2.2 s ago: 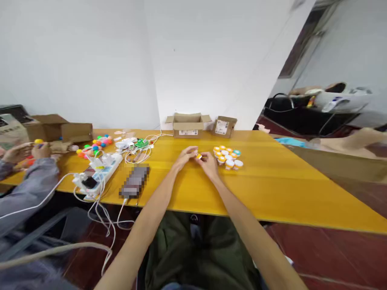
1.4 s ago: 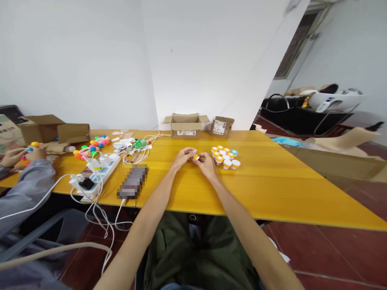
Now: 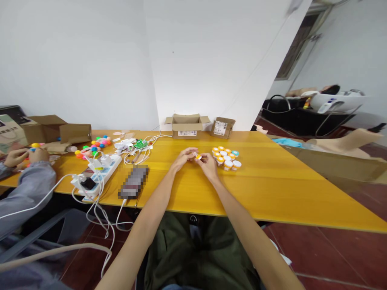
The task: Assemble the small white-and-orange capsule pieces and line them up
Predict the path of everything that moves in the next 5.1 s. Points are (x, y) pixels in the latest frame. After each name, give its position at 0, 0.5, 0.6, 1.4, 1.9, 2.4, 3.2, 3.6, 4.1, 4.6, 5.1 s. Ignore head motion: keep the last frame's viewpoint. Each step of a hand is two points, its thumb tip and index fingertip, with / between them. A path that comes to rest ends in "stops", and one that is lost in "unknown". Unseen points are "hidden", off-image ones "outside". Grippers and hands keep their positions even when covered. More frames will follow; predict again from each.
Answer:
clear plastic cap: (195, 154) (194, 155) (191, 154) (177, 150) stops
left hand: (197, 154)/(197, 151) (198, 155)/(198, 153) (196, 152)/(195, 152) (182, 154)/(182, 153) (181, 154)/(175, 148) (178, 153)/(172, 145) (199, 153)/(196, 157) (198, 153)/(194, 159) (200, 152)/(196, 156) (199, 150)/(193, 158) (196, 152)/(192, 157)

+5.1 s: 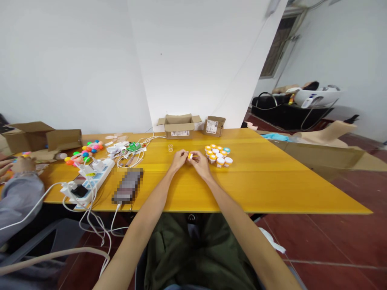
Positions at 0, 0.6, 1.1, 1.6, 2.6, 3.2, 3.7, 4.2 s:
left hand: (189, 152)/(186, 157) (189, 157)/(189, 156) (191, 156)/(189, 158) (185, 151)/(185, 152) (196, 156)/(194, 155) stops
right hand: (187, 158)/(188, 155) (189, 157)/(189, 154) (188, 158)/(188, 155) (190, 158)/(191, 154) (191, 157)/(190, 154) (189, 155)/(190, 156) (192, 151)/(191, 160) (192, 150)/(192, 160)

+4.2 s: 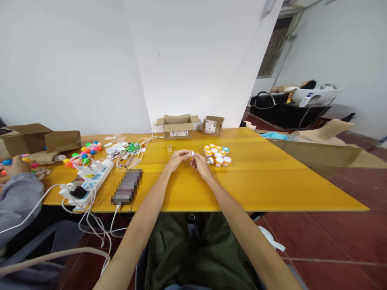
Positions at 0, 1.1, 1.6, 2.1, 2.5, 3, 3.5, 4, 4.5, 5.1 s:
left hand: (193, 156)/(192, 154) (189, 157)/(193, 156) (189, 155)/(192, 155) (189, 156)/(192, 156) (189, 156)/(192, 156) (190, 158)/(191, 158) (190, 157)/(192, 158) (190, 156)/(191, 156) (186, 155)/(190, 156) (175, 155)/(178, 152)

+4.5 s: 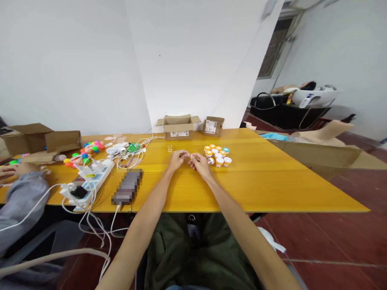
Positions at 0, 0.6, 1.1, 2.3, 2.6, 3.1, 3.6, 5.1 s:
white nozzle top: (190, 155) (191, 156) (191, 156) (192, 155) (193, 155) (191, 156) (191, 157) (178, 152)
left hand: (186, 155)/(190, 156) (176, 155)/(179, 153) (196, 158)/(194, 158) (194, 156)/(194, 157) (193, 156)/(193, 157) (194, 158)/(193, 158) (192, 158)/(193, 160) (179, 149)/(179, 151)

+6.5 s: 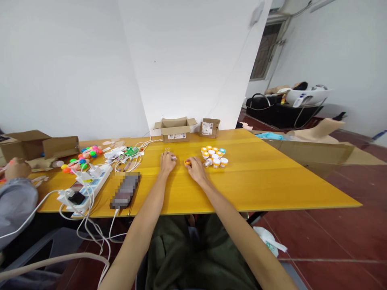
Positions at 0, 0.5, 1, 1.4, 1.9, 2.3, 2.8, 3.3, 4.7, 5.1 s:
left hand: (174, 159)/(175, 158) (191, 161)/(191, 158) (191, 161)/(191, 159) (189, 160)/(189, 159) (183, 161)/(184, 159) (187, 160)/(190, 160) (187, 162)/(189, 162) (185, 163)/(187, 163) stops

